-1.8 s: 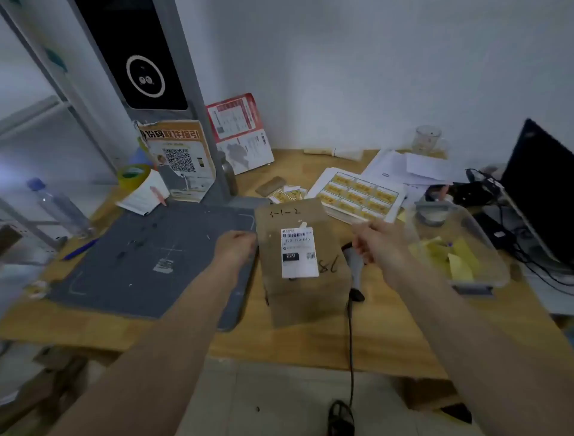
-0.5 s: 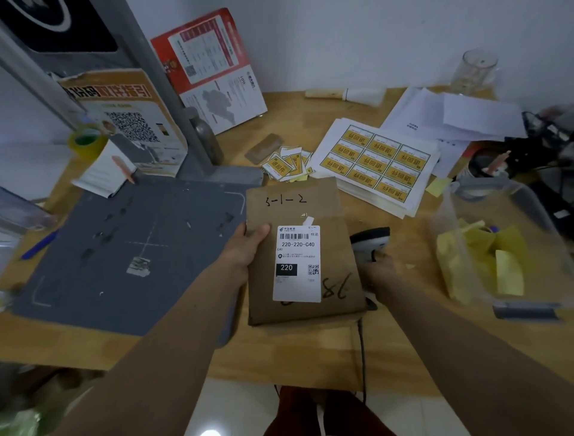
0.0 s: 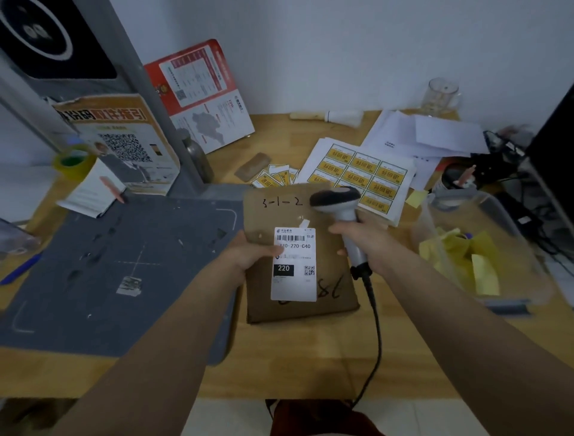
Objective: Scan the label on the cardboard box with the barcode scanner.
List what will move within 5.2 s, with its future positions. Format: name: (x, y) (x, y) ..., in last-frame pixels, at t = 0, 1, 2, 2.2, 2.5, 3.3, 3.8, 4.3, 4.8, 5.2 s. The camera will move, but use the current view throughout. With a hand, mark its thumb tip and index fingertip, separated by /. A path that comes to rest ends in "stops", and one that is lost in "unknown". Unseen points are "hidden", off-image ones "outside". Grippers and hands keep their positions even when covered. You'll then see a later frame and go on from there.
cardboard box with white label: (298, 256) (281, 217) (277, 212) (276, 211) (276, 209) (276, 208) (286, 218) (293, 242) (297, 253) (307, 260)
handheld barcode scanner: (345, 218) (325, 198) (338, 239) (342, 237) (343, 234) (343, 234) (359, 219) (371, 233) (371, 242) (363, 251)
left hand: (285, 255)/(274, 237) (237, 195)/(222, 146) (233, 191)/(216, 149) (231, 190)/(212, 147) (232, 189)/(216, 150) (230, 189)/(212, 151) (247, 196)/(224, 153) (285, 232)/(232, 186) (284, 238)/(253, 209) (262, 213)/(246, 221)
right hand: (327, 226)/(332, 218) (312, 217)/(315, 202) (312, 241)/(325, 270) (316, 241)/(328, 272) (317, 235)/(327, 264) (315, 237)/(325, 262) (339, 212)/(342, 217) (351, 223)/(354, 233) (371, 246)/(375, 245) (357, 246)/(372, 248)

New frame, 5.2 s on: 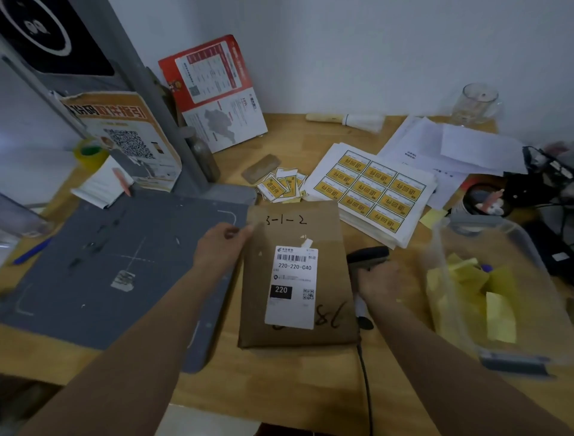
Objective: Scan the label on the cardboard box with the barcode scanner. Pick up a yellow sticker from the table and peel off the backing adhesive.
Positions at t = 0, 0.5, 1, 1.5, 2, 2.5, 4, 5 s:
cardboard box with white label: (297, 277) (302, 291) stops
yellow sticker: (273, 187) (273, 187) (269, 183) (277, 182) (281, 160) (317, 195) (276, 236) (260, 261)
left hand: (252, 224)/(238, 230) (240, 179)/(251, 194) (239, 186)/(241, 189) (245, 192)/(247, 195) (265, 160)/(269, 164) (298, 195)/(302, 197) (276, 241)/(287, 274) (248, 233)/(270, 262)
right hand: (355, 267)/(373, 270) (314, 189)/(322, 187) (280, 190)/(280, 186) (274, 194)/(283, 190) (270, 171)/(279, 179) (322, 201)/(318, 198) (276, 217)/(277, 205) (249, 228)/(239, 220)

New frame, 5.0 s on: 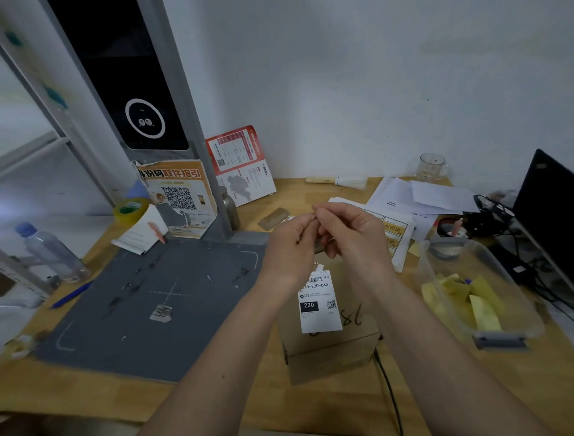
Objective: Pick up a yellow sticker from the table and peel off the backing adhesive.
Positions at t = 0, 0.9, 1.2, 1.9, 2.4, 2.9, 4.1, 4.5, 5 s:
left hand: (315, 217)/(325, 237) (319, 224)/(316, 223) (317, 215)/(316, 199) (323, 217)/(328, 200) (319, 216)/(326, 202) (320, 216)/(325, 202) (323, 214)/(323, 199) (322, 209)/(326, 195) (323, 213)/(329, 198)
right hand: (316, 214)/(311, 209) (316, 217)/(320, 222) (326, 212)/(326, 215) (328, 203)/(327, 203) (326, 207)/(324, 205) (323, 207)/(324, 206) (328, 211)/(323, 201) (329, 206)/(326, 194) (330, 207)/(329, 204)

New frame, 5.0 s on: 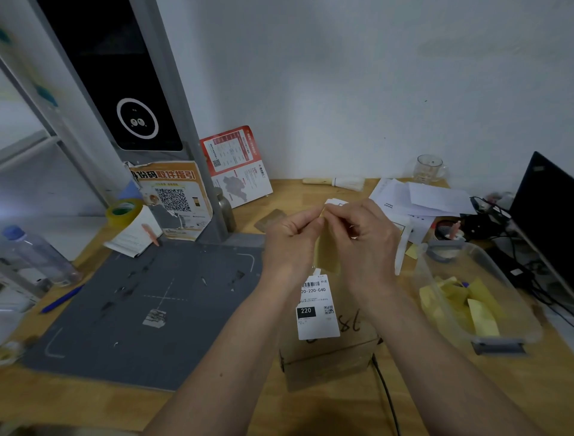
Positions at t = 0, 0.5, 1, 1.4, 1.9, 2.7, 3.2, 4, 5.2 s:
yellow sticker: (326, 245) (325, 244) (326, 241) (326, 239) (316, 236) (319, 229) (320, 219) (322, 225) (318, 231)
left hand: (321, 218)/(327, 203) (322, 218)/(329, 204) (320, 215)/(331, 200) (322, 216)/(336, 199) (314, 211)/(322, 194) (322, 217)/(325, 194) (306, 207)/(310, 216) (320, 203)/(330, 187) (312, 207)/(322, 192)
right hand: (329, 212)/(327, 209) (328, 211)/(327, 213) (327, 207)/(327, 203) (329, 210)/(327, 207) (326, 204)/(323, 201) (331, 205)/(330, 206) (348, 195)/(344, 202) (328, 195)/(322, 192) (319, 203)/(317, 197)

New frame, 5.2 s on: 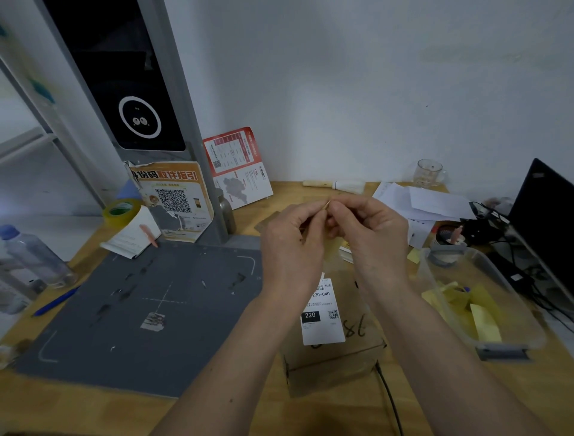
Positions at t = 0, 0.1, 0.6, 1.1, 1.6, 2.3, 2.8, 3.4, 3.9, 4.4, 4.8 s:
right hand: (331, 207)/(329, 200) (331, 206)/(331, 196) (330, 212)/(329, 202) (330, 209)/(330, 200) (342, 205)/(334, 198) (335, 205)/(331, 198) (336, 206)/(333, 199) (342, 206)/(335, 201) (326, 212)/(332, 209) (328, 209)/(335, 213) (326, 205)/(332, 202)

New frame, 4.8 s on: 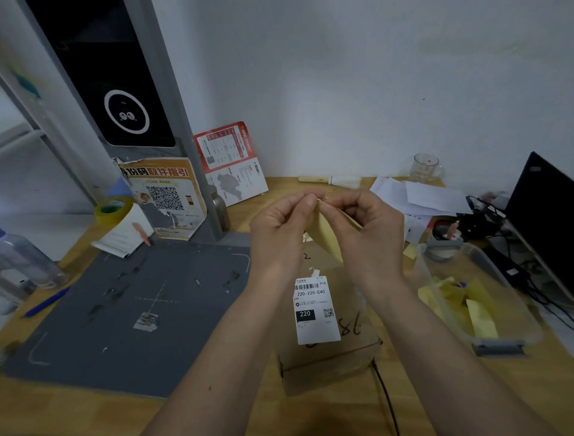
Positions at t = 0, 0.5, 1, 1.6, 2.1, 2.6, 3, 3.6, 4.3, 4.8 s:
yellow sticker: (324, 233) (322, 235) (327, 231) (330, 223) (334, 240) (330, 241) (332, 243) (333, 244) (344, 244) (339, 242)
left hand: (312, 198)/(326, 194) (308, 198)/(319, 198) (326, 212)/(311, 199) (342, 211)/(346, 193) (325, 208)/(337, 189) (324, 205)/(334, 191) (324, 206)/(341, 193) (326, 207)/(342, 197) (337, 207)/(356, 194) (334, 205)/(355, 198)
right hand: (318, 203)/(325, 199) (316, 206)/(323, 201) (333, 196)/(335, 198) (335, 196)/(334, 202) (338, 195)/(336, 193) (332, 202)/(329, 195) (331, 201)/(330, 197) (332, 202)/(331, 197) (340, 202)/(340, 199) (336, 202)/(336, 197)

